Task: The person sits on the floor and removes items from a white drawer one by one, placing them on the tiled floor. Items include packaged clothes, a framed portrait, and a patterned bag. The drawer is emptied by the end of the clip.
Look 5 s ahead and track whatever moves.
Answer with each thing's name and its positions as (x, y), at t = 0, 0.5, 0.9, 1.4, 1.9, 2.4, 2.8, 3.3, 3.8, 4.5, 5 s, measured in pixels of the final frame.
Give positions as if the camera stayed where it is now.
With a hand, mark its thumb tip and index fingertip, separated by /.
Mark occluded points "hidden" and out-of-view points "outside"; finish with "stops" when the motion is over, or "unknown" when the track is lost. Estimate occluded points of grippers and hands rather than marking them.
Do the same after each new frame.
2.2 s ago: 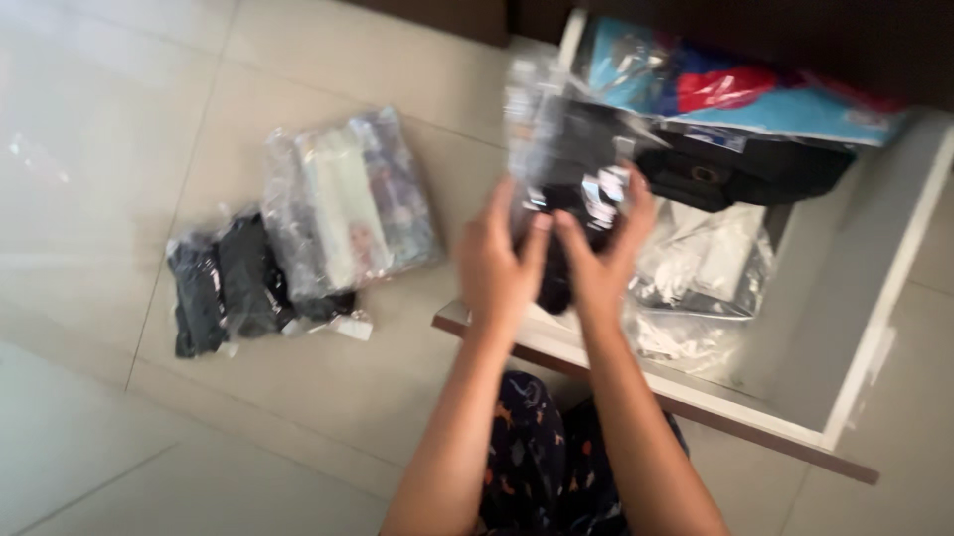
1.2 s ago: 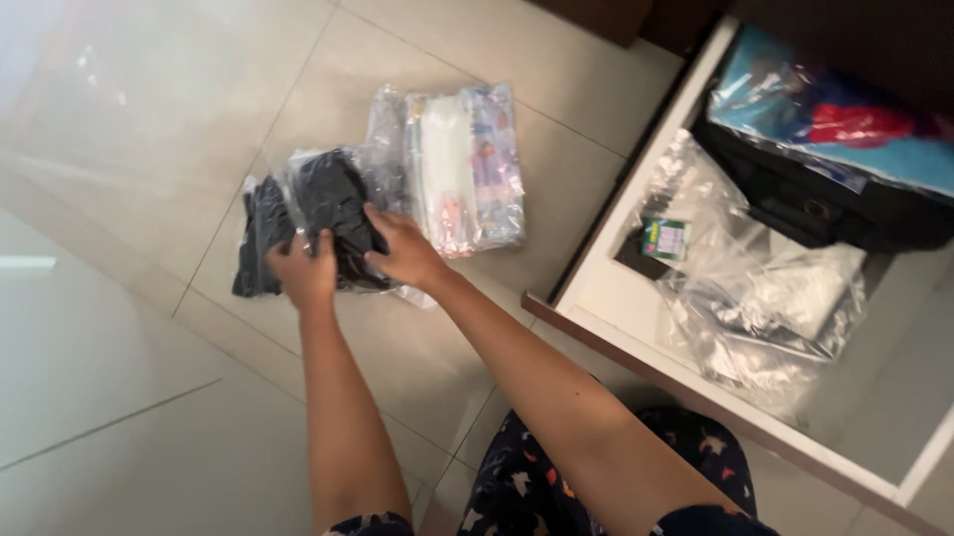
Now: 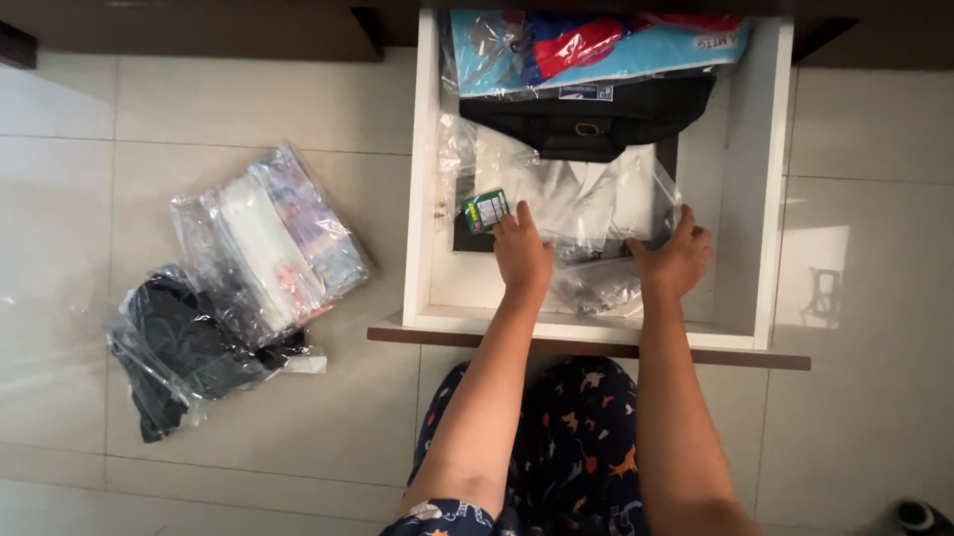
empty clear Adidas plastic bag: (608, 238) (603, 233) (606, 220) (853, 229) (943, 293) (892, 293) (908, 300) stops
clear wrapper with green label: (484, 207) (484, 207) (484, 207) (484, 207) (484, 207) (484, 207) (484, 207) (484, 207) (484, 207) (490, 187) (492, 187)
left hand: (550, 243)/(521, 205) (571, 217)/(564, 204) (647, 228)/(640, 198) (812, 225)/(808, 185) (953, 282)/outside (852, 301)/(888, 265) (884, 305)/(944, 265) (899, 245)/(926, 198) (521, 190)/(516, 139) (487, 217)/(453, 159) (476, 204)/(468, 171)
right hand: (630, 245)/(689, 209) (634, 215)/(646, 195) (626, 221)/(640, 190) (912, 269)/(947, 266) outside (877, 330)/(890, 356) (890, 342)/outside (928, 253)/outside (549, 187)/(557, 147) (492, 214)/(495, 146) (492, 204)/(502, 173)

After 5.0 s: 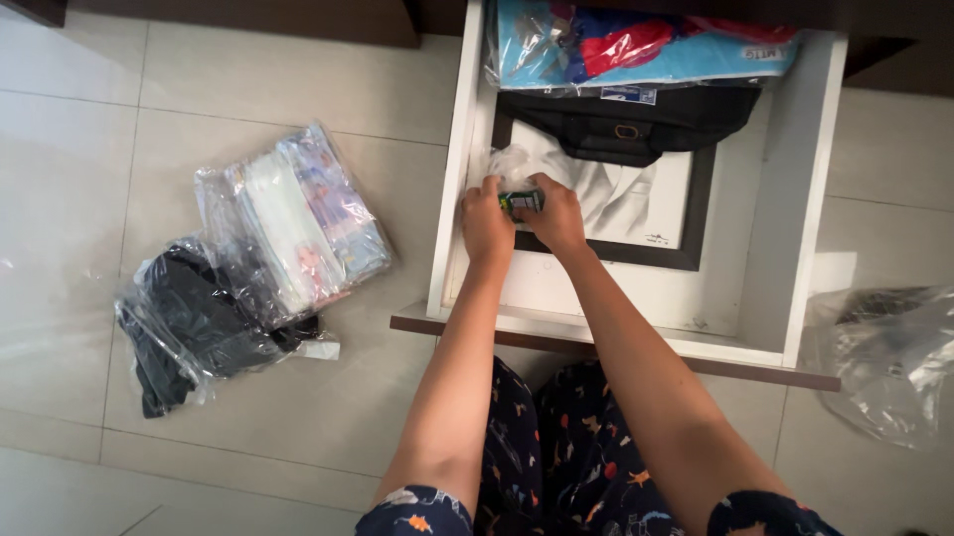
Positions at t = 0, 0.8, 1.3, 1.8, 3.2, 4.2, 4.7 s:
clear wrapper with green label: (519, 197) (800, 275) outside (932, 403) (900, 389) stops
packaged light blue cartoon cloth: (648, 64) (648, 64) (648, 64) (648, 64) (648, 64) (648, 64) (686, 29)
left hand: (501, 213)/(497, 179) (782, 285)/(809, 250) outside (929, 378)/outside (905, 252)/(929, 220) (645, 117)/(646, 69) (642, 112)/(639, 67)
right hand: (517, 214)/(530, 184) (792, 287)/(870, 255) outside (915, 402)/outside outside (670, 98)/(680, 55) (661, 105)/(677, 64)

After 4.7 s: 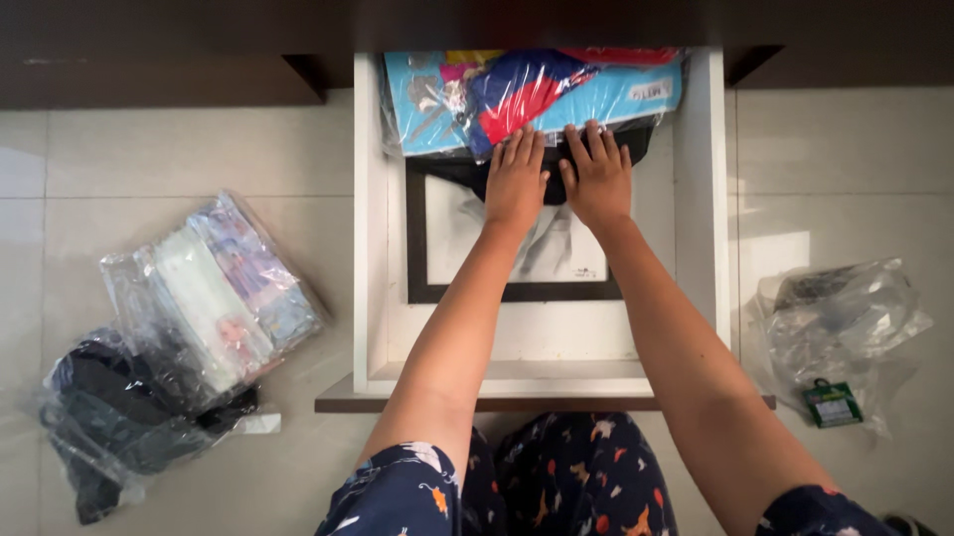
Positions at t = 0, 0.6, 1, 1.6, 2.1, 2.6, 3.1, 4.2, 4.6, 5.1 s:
red garment in clear packet: (623, 57) (633, 66) (627, 75) (605, 99) (605, 94) (588, 120) (573, 198) (158, 372) (157, 399) (167, 410)
left hand: (547, 172)/(537, 131) (575, 132)/(562, 90) (604, 120)/(589, 71) (618, 121)/(567, 77) (587, 92)/(565, 60) (559, 155)/(562, 120) (554, 240)/(545, 211) (132, 438)/(119, 424) (135, 454)/(87, 450) (251, 339)/(216, 312)
right hand: (563, 164)/(571, 126) (665, 66)/(708, 64) (661, 73)/(661, 74) (589, 139)/(594, 135) (621, 77)/(641, 58) (594, 153)/(613, 132) (581, 241)/(607, 213) (221, 441)/(183, 387) (203, 440)/(169, 397) (424, 277)/(420, 242)

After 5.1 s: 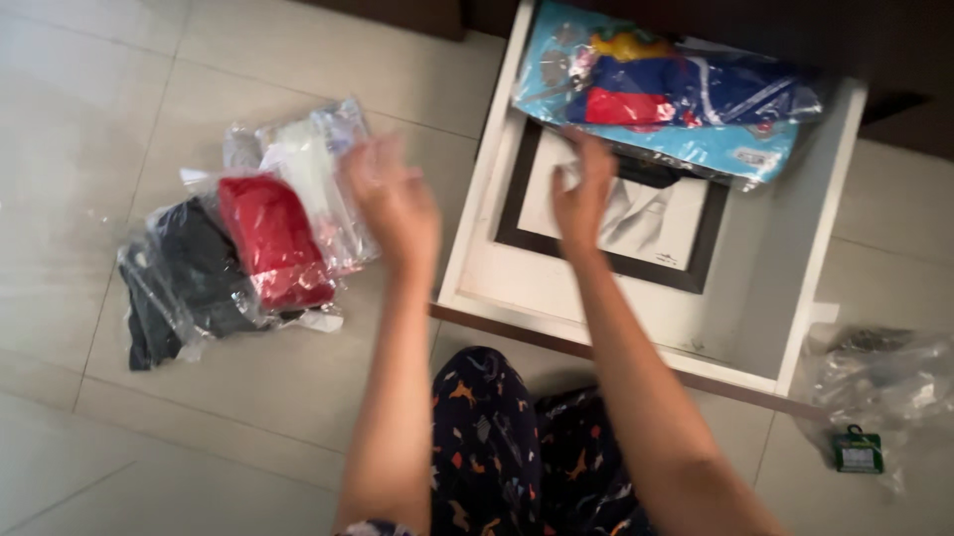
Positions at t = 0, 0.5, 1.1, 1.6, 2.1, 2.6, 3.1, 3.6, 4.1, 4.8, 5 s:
packaged blue and red socks: (693, 92) (693, 92) (669, 153) (643, 203) (606, 214) (617, 218) (450, 187) (327, 200) (328, 199) (348, 210) (348, 210)
packaged black and white socks: hidden hidden (667, 183) (667, 183) (667, 183) (667, 183) (667, 183) (667, 183) (667, 183) (648, 183) (645, 172)
packaged light blue cartoon cloth: (660, 107) (660, 107) (656, 124) (643, 158) stops
left hand: (409, 175)/(395, 135) (611, 154)/(646, 101) (593, 189)/(612, 160) (598, 227)/(586, 206) (613, 245)/(559, 221) (630, 246)/(595, 230) (463, 231)/(416, 205) (327, 202)/(272, 183) (336, 220)/(284, 198) (638, 216)/(619, 191) (641, 218)/(618, 181)
right hand: (558, 170)/(574, 130) (690, 186)/(695, 117) (672, 223)/(658, 184) (640, 235)/(661, 217) (641, 266)/(675, 240) (622, 290)/(674, 226) (503, 259)/(515, 211) (363, 236)/(361, 194) (475, 206)/(468, 173) (685, 194)/(704, 161) (679, 207)/(699, 174)

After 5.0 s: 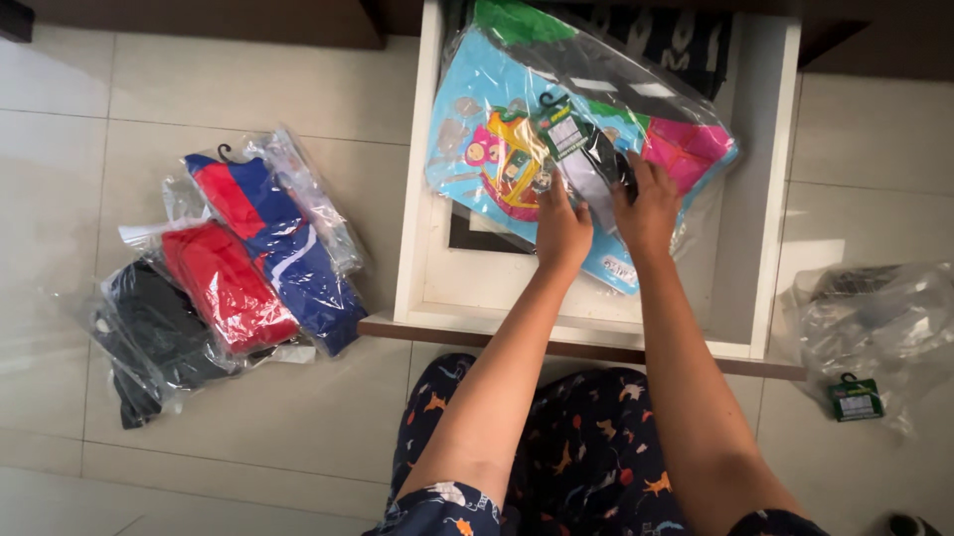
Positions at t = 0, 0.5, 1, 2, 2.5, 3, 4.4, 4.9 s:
packaged black and white socks: (586, 156) (552, 170) (336, 204) (265, 264) (277, 279) stops
packaged light blue cartoon cloth: (577, 137) (577, 137) (577, 137) (577, 137) (583, 152) (582, 157) (814, 188) outside
left hand: (582, 206)/(553, 172) (531, 220)/(515, 162) (327, 272)/(288, 244) (277, 302)/(228, 287) (567, 242)/(527, 215) (561, 237)/(523, 217) (812, 234)/(831, 158) outside
right hand: (618, 190)/(630, 154) (559, 219)/(578, 186) (366, 267)/(365, 217) (364, 256)/(339, 226) (592, 175)/(612, 124) (642, 160)/(687, 101) (936, 266)/outside outside

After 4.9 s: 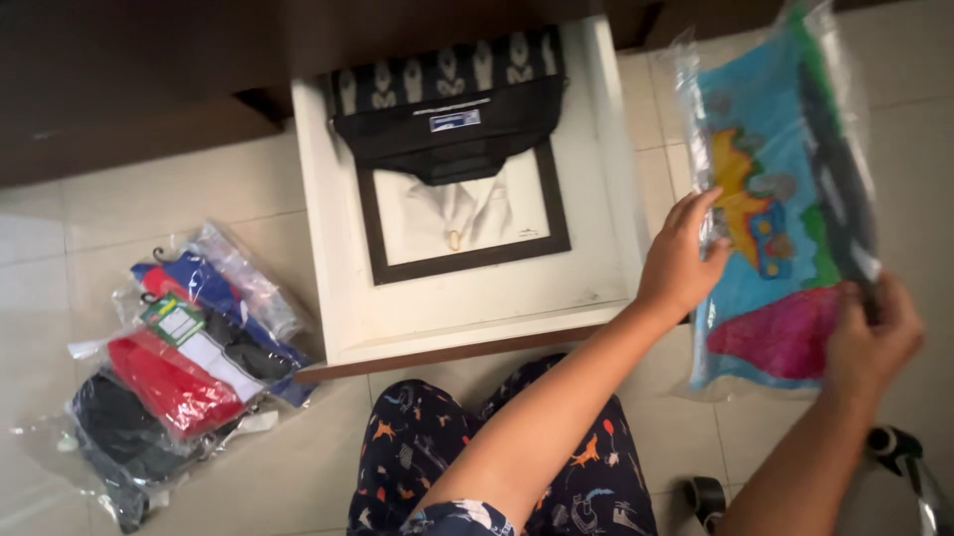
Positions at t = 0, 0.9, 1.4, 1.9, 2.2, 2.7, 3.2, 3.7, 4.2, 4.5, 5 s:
packaged light blue cartoon cloth: (778, 208) (779, 254) (771, 269) (757, 280) (757, 280) (757, 280) (757, 280) (757, 280) (757, 280) (757, 280) hidden
black patterned bag: (450, 104) (450, 104) (450, 104) (450, 104) (450, 104) (426, 115) (435, 160) (441, 235) (456, 271) (529, 281) (799, 295)
left hand: (724, 240)/(718, 184) (738, 275)/(726, 227) (731, 289)/(735, 241) (579, 178)/(574, 151) (380, 146)/(345, 130) (364, 148)/(309, 134) (360, 185)/(329, 187) (362, 272)/(335, 274) (359, 311)/(331, 309) (403, 311)/(373, 305) (645, 284)/(610, 256)
right hand: (847, 287)/(861, 275) (845, 318)/(876, 311) (821, 316)/(877, 299) (622, 197)/(634, 168) (523, 138)/(548, 112) (518, 129)/(544, 113) (544, 158)/(576, 145) (561, 217)/(585, 204) (596, 247)/(620, 238) (687, 262)/(703, 248) (941, 379)/(952, 366)

